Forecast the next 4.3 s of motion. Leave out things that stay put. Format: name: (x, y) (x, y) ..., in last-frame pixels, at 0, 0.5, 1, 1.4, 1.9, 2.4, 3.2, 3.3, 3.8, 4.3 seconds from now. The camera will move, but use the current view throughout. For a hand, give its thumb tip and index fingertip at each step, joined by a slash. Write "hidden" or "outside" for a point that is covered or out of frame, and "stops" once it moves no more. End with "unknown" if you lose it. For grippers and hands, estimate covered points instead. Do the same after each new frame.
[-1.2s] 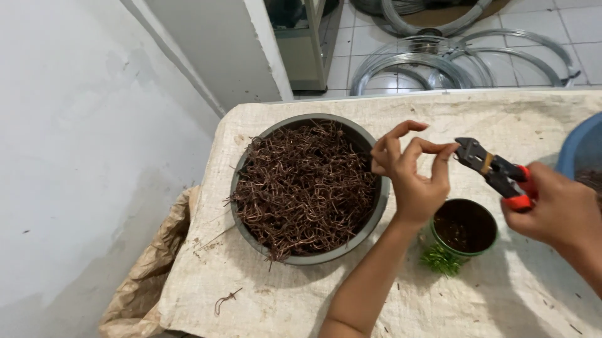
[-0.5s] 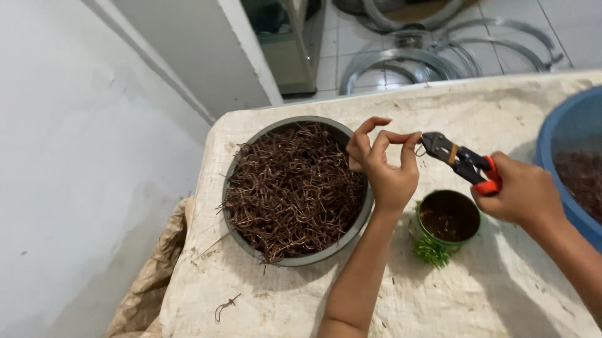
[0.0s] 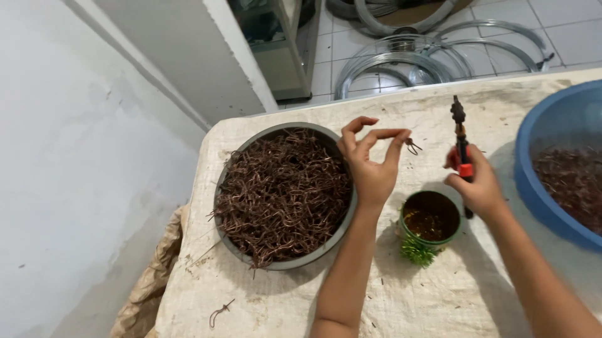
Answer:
red and black wire cutters: (462, 148) (459, 147) (442, 155) (442, 154) (444, 155) (460, 153) (480, 146) stops
left hand: (409, 135)/(403, 135) outside (470, 138)/(467, 124) (333, 193)/(322, 184) (327, 190)/(327, 189) (309, 156)/(307, 152) (293, 159)/(291, 154) (294, 159)/(289, 154) (287, 177)/(285, 166) (281, 180)/(282, 169)
right hand: (449, 178)/(451, 159) (455, 150)/(446, 152) (430, 179)/(436, 150) (429, 184)/(431, 158) (431, 186)/(431, 158) (439, 182)/(441, 154) (454, 173)/(454, 150) stops

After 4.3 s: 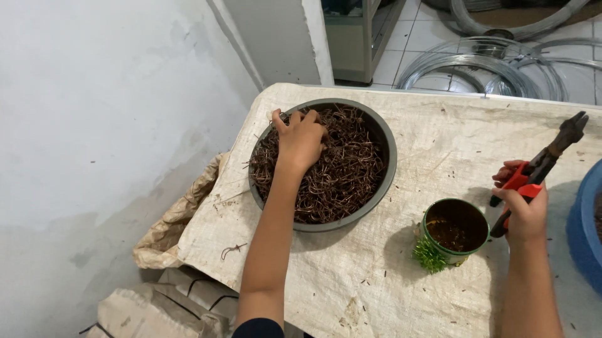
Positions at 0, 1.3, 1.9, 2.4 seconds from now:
red and black wire cutters: (538, 169) (543, 168) (548, 169) (553, 169)
left hand: (321, 149)/(325, 139) (336, 119)/(326, 110) (327, 108)/(326, 104) (316, 128)/(323, 99)
right hand: (498, 190)/(509, 167) (501, 189)/(512, 166) (506, 188)/(516, 164) (512, 187)/(522, 166)

